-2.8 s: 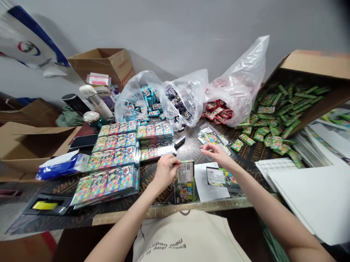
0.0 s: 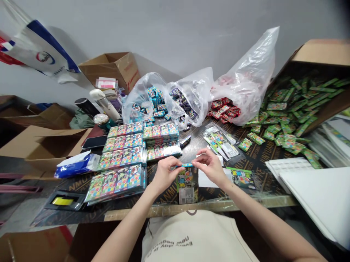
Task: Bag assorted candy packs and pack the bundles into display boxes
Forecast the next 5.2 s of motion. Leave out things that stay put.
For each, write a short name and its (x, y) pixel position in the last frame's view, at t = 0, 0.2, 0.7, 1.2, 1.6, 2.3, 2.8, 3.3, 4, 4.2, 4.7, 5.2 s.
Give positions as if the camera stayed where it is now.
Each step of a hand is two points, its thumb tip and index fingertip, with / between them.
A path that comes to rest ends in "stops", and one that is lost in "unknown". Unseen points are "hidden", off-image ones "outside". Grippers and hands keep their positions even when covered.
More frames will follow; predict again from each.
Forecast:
filled clear candy bag with printed card: (188, 184) (187, 185) (188, 185) (187, 184) (189, 183) (187, 185) (186, 187) (192, 161) (163, 151) stops
clear bag with green and black card: hidden hidden hidden hidden hidden hidden hidden (215, 137) (218, 140) (216, 139) (179, 178) (180, 187)
left hand: (185, 168)/(183, 169) (183, 168)/(186, 167) (183, 169)/(186, 170) (182, 168)/(188, 166) (183, 167)/(188, 166) (183, 168)/(185, 169) (187, 167)/(184, 169) (183, 171)/(188, 160) (184, 159)/(179, 146) (192, 163)/(181, 145) (181, 169)/(191, 167) (184, 173)/(191, 171)
right hand: (194, 163)/(198, 157) (198, 167)/(197, 161) (194, 152)/(197, 153) (214, 143)/(214, 142) (220, 156)/(219, 157) (189, 158)/(193, 160) (184, 163)/(189, 164) (203, 146)/(202, 141) (230, 150)/(229, 149) (221, 148)/(219, 141) (192, 154)/(191, 150) (187, 171)/(184, 154)

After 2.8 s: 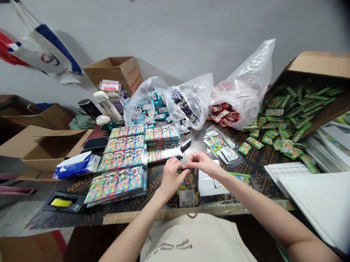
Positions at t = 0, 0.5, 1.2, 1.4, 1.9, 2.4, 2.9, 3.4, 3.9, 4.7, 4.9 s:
filled clear candy bag with printed card: (188, 188) (193, 163) (164, 153) stops
clear bag with green and black card: hidden (216, 140) (218, 143) (217, 142) (181, 179) (183, 188) (173, 183) (178, 191) (179, 180) (190, 167) (188, 173)
left hand: (189, 169)/(186, 171) (185, 173)/(190, 162) (185, 161)/(180, 148) (194, 164)/(182, 147) (183, 170)/(193, 169) (187, 174)/(192, 173) (182, 177)/(186, 169) (188, 184)/(191, 176) (181, 168)/(184, 170) (185, 176)/(184, 167) (185, 174)/(185, 168)
right hand: (186, 165)/(190, 165) (205, 148)/(203, 144) (230, 154)/(229, 152) (222, 151)/(220, 144) (194, 156)/(193, 152) (189, 173)/(186, 156) (190, 163)/(194, 151) (190, 184)/(182, 167) (183, 167)/(182, 162) (192, 170)/(190, 163) (199, 158)/(191, 156)

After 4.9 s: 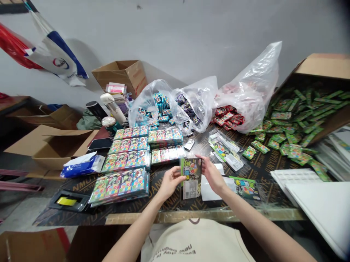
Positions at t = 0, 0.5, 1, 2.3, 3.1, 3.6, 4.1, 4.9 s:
clear bag with green and black card: (191, 177) (192, 189) (194, 191) (181, 177) (165, 180) hidden hidden (174, 194)
blue candy pack: hidden hidden hidden hidden hidden (163, 119) (162, 114) (194, 162)
handful of blue candy packs: hidden hidden hidden (163, 118) (163, 118) (163, 120) (163, 115) (203, 146)
left hand: (188, 178)/(188, 171) (184, 173)/(187, 168) (191, 175)/(190, 172) (165, 168)/(164, 166) (189, 180)/(190, 175) unknown
right hand: (202, 162)/(195, 159) (198, 170)/(199, 167) (200, 172)/(196, 172) (191, 181)/(188, 172) (163, 121)/(160, 114) (162, 123)/(161, 115) (163, 118)/(161, 113) (192, 173)/(193, 148)

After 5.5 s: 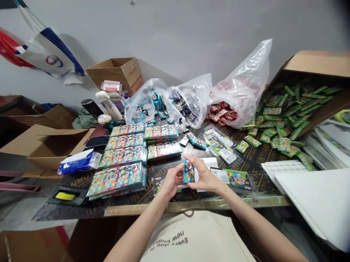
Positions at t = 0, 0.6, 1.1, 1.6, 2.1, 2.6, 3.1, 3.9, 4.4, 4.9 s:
clear bag with green and black card: (166, 185) (166, 185) (166, 185) (175, 179) (174, 174) (172, 179) (169, 181) (174, 178) (172, 174) (174, 175)
blue candy pack: (189, 170) (195, 170) (192, 175) (198, 176) hidden hidden hidden hidden hidden hidden
dark purple candy pack: (184, 141) (184, 141) (184, 141) (184, 141) (184, 141) (186, 139) (189, 164) (195, 176) hidden hidden
left hand: (186, 166)/(189, 170) (192, 174)/(190, 165) (190, 173)/(193, 170) (182, 190)/(181, 163) (181, 184)/(177, 159) (180, 192)/(181, 168) (189, 161)/(190, 161) (182, 189)/(182, 162) (180, 182)/(180, 160) unknown
right hand: (189, 183)/(185, 158) (198, 180)/(193, 162) (197, 186)/(195, 160) (200, 188)/(197, 164) (195, 167)/(193, 154) (185, 144)/(184, 131) (191, 177)/(195, 147) (198, 189)/(192, 163) (203, 140)/(203, 133) (210, 116)/(220, 106)

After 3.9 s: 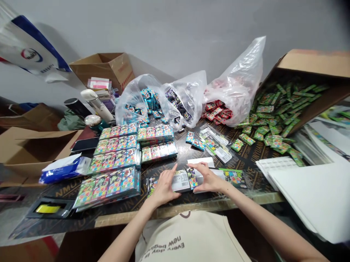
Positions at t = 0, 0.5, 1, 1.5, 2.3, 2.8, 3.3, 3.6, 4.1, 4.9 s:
red candy pack: hidden hidden (213, 111) (210, 127) (189, 156) (188, 176) (191, 178) (184, 166) (171, 157) hidden
handful of red candy packs: (214, 116) (214, 116) (214, 111) (210, 128) (214, 135) stops
green candy pack: (237, 145) (237, 145) (237, 145) (237, 145) (237, 145) (237, 145) (237, 145) (237, 145) (235, 141) (194, 177)
left hand: (178, 193)/(177, 164) (177, 185)/(176, 162) unknown
right hand: (195, 192)/(189, 165) (199, 141)/(199, 134) (205, 115)/(215, 105) (208, 130)/(210, 119) (198, 157)/(190, 159) (192, 185)/(188, 163) (194, 188)/(189, 164) (193, 170)/(194, 151) (234, 147)/(238, 134) (202, 184)/(189, 168)

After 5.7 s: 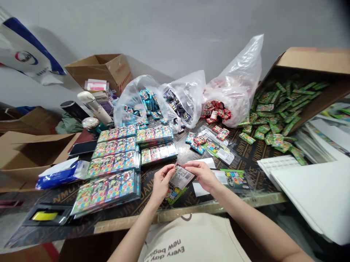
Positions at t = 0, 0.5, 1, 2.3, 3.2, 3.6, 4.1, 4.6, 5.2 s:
clear bag with green and black card: (176, 183) (167, 187) (170, 192) (183, 187) (188, 185) (183, 180) (183, 190) stops
white sticker sheet: (204, 178) (204, 178) (204, 178) (204, 178) (204, 178) (202, 174) (193, 180) (189, 161) (200, 181)
green candy pack: (196, 171) (197, 170) (192, 181) hidden hidden hidden hidden hidden hidden
left hand: (176, 171)/(177, 168) (170, 167)/(172, 167) (179, 173)/(180, 175) (178, 171)/(179, 168) (180, 171)/(186, 170) (171, 166)/(175, 163) (196, 176)/(194, 162) (187, 160)/(184, 161) (191, 173)/(189, 179)
right hand: (185, 168)/(182, 168) (201, 177)/(198, 159) (198, 188)/(184, 171) (191, 165)/(189, 163) (204, 156)/(200, 154) (204, 159)/(205, 159) (205, 175)/(200, 179) (196, 170)/(199, 155) (206, 168)/(206, 171)

